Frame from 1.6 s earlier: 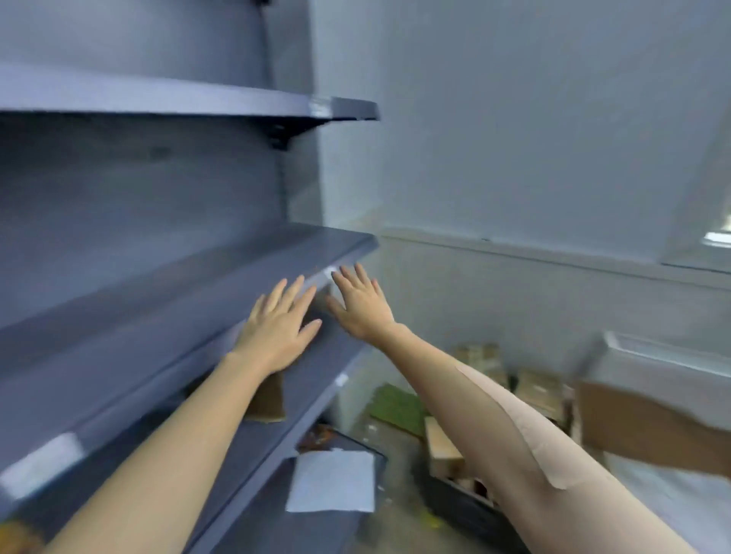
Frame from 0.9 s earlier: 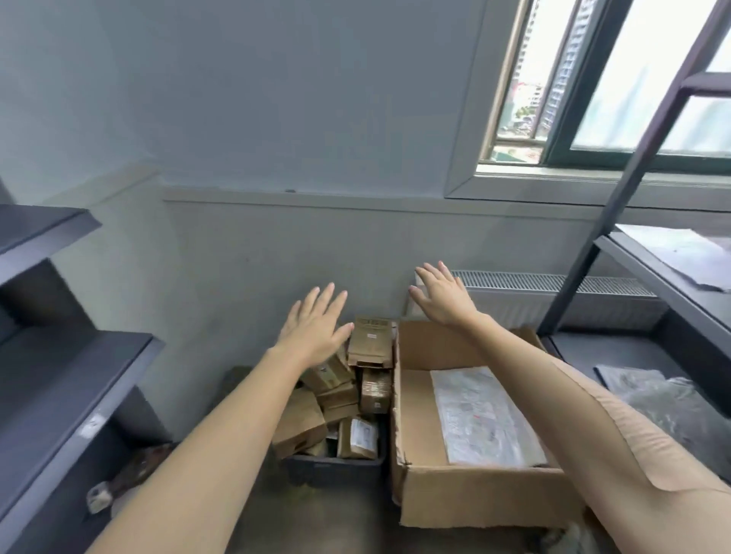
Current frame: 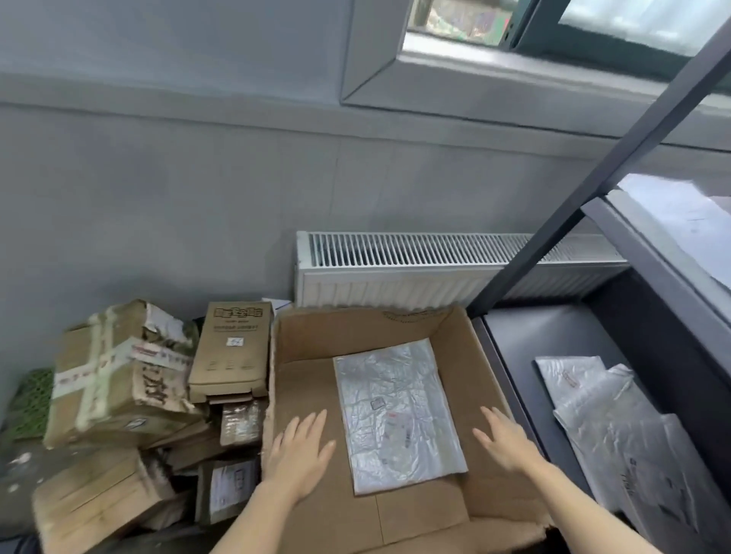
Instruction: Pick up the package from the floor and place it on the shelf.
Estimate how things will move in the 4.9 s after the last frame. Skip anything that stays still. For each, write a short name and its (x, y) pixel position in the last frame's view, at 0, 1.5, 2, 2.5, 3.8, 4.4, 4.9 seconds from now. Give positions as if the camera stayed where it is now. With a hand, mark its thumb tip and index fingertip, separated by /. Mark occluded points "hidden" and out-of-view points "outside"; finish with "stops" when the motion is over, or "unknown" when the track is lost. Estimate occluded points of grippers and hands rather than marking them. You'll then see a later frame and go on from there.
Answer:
silver-white plastic mailer marked 09: (397, 414) (382, 422) (397, 407) outside hidden hidden hidden
left hand: (332, 432)/(322, 400) (339, 435)/(344, 448) (335, 432)/(343, 445) unknown
right hand: (473, 425)/(482, 399) (422, 413)/(427, 424) (450, 389)/(454, 401) outside unknown

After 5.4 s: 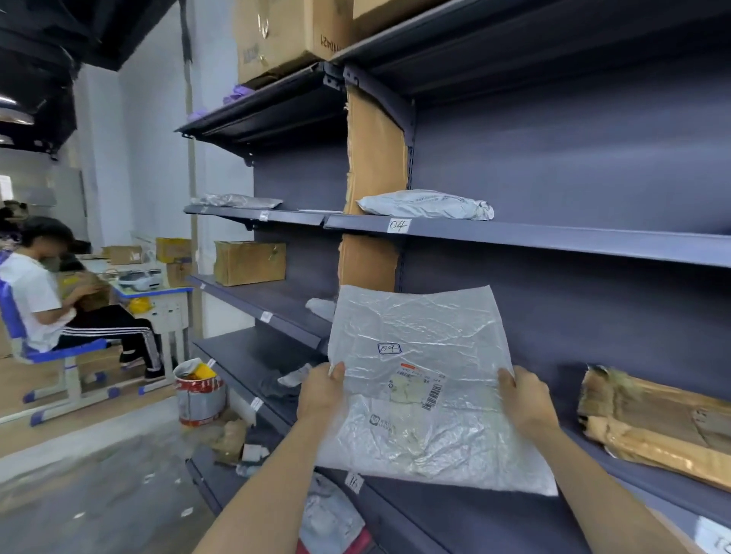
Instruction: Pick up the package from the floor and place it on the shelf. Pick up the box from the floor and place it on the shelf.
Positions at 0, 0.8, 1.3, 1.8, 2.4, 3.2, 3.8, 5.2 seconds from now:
silver-white plastic mailer marked 09: (425, 388) (430, 365) (438, 359) (432, 340) (440, 331) (425, 355) (427, 356) hidden
left hand: (337, 361)/(342, 381) (364, 295)/(364, 297) (388, 299)/(386, 316) (392, 280)/(396, 283) (385, 307)/(388, 309) (376, 325)/(378, 329) (436, 323)/(443, 311) unknown
right hand: (507, 367)/(506, 382) (477, 334)/(479, 350) (482, 323)/(491, 333) (494, 319)/(505, 343) (507, 353)/(509, 348) (488, 366)/(492, 365) (533, 370)/(545, 362) unknown

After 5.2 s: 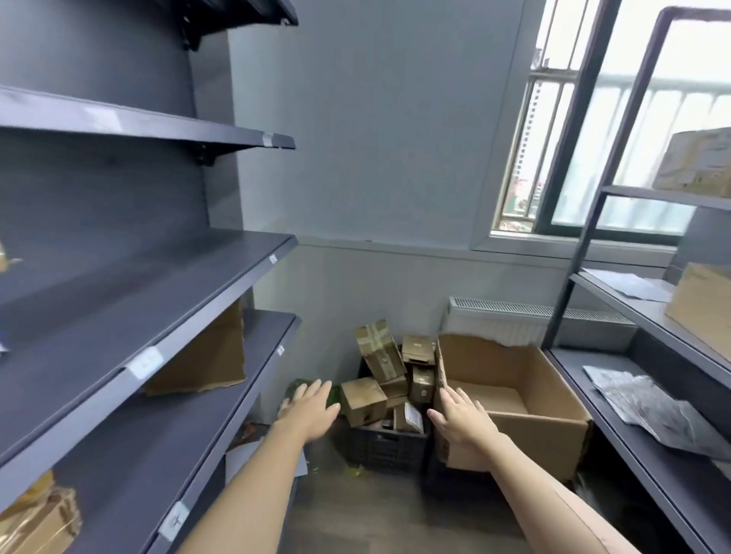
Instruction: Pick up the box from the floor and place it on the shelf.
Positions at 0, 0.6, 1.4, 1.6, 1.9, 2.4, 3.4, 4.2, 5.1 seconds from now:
cardboard box with crossed pale tape marked 09: (380, 351) (380, 351) (380, 351) (380, 351) (380, 351) (377, 350) (372, 310) (380, 285) (348, 331)
left hand: (338, 399)/(330, 375) (376, 340)/(366, 330) (366, 317)/(357, 315) (358, 319)/(348, 320) (356, 333)/(346, 337) (364, 341)/(353, 355) (365, 302)/(360, 303) (370, 270)/(363, 270) (342, 323)/(327, 320)
right hand: (428, 406)/(439, 384) (432, 340)/(439, 331) (414, 316)/(422, 314) (407, 319)/(415, 318) (398, 328)/(405, 329) (382, 338)/(395, 338) (380, 300)/(381, 300) (391, 264)/(386, 261) (352, 305)/(339, 298)

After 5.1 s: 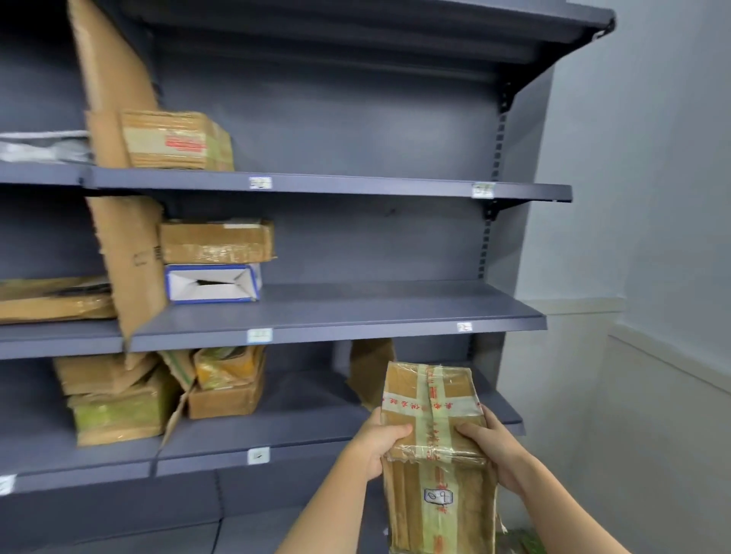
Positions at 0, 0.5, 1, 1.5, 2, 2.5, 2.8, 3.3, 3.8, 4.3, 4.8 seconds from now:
cardboard box with crossed pale tape marked 09: (436, 455) (147, 517) outside outside outside outside outside outside outside outside outside
left hand: (412, 429)/(407, 412) (98, 501)/(100, 471) outside outside outside outside outside outside outside outside outside
right hand: (452, 424)/(462, 406) (168, 472)/(190, 436) outside outside outside outside outside outside outside outside outside

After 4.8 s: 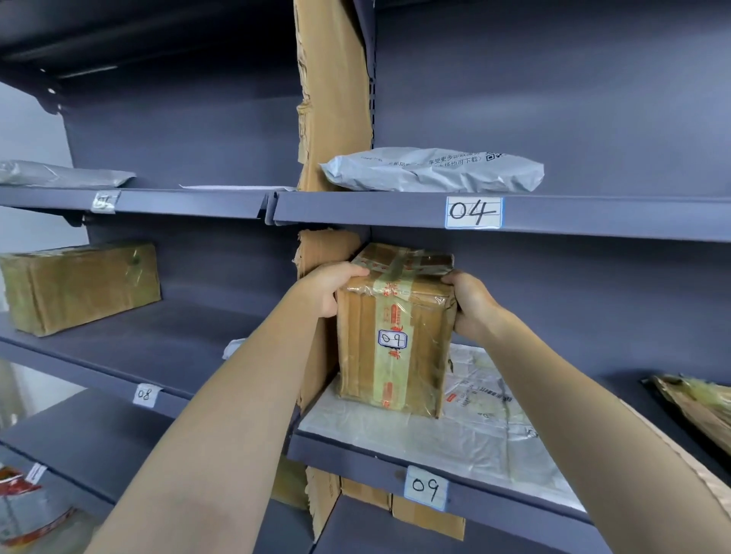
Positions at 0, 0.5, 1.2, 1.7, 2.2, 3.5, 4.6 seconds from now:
cardboard box with crossed pale tape marked 09: (396, 328) (390, 335) (380, 326) hidden hidden hidden hidden
left hand: (370, 275)/(370, 279) (362, 266)/(360, 258) (555, 294)/(556, 269) unknown
right hand: (442, 280)/(427, 279) (438, 279)/(427, 286) (627, 347)/(656, 318) unknown

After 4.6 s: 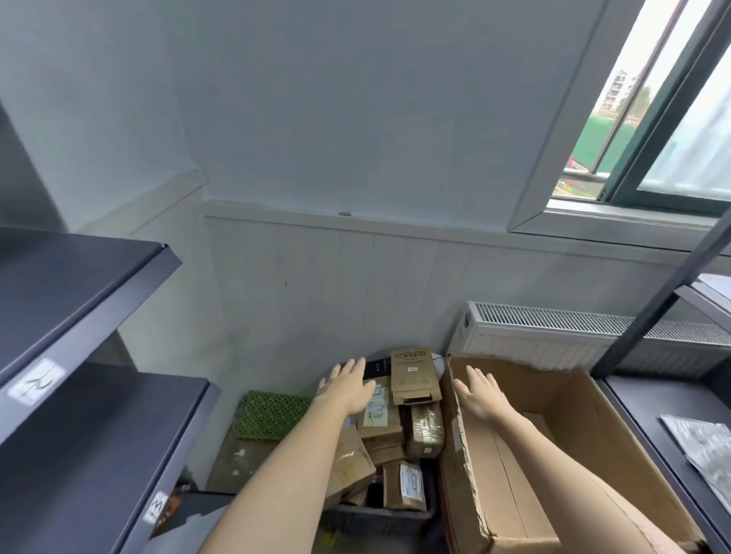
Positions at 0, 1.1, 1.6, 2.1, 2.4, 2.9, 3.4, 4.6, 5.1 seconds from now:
flat printed cardboard box marked 06: (415, 375) (415, 375) (415, 375) (411, 376) (389, 362) (363, 380) (358, 390) (326, 392) (330, 395)
small clear-taped cardboard box with shipping label: (425, 430) (425, 430) (425, 430) (425, 430) (425, 430) (424, 416) (422, 418) (399, 394) (401, 401)
left hand: (372, 377)/(361, 352) (377, 359)/(367, 352) (386, 381)/(376, 384) (391, 381)/(389, 386) (376, 362)/(370, 368) (348, 378)/(346, 381) (343, 392)/(343, 392) (312, 394)/(312, 400) (315, 396)/(313, 403)
right hand: (454, 378)/(468, 363) (430, 356)/(438, 351) (429, 379)/(441, 378) (425, 386)/(430, 383) (408, 370)/(413, 365) (412, 408)/(436, 408) (405, 414)/(435, 397) (402, 405)/(397, 396) (414, 394)/(413, 357)

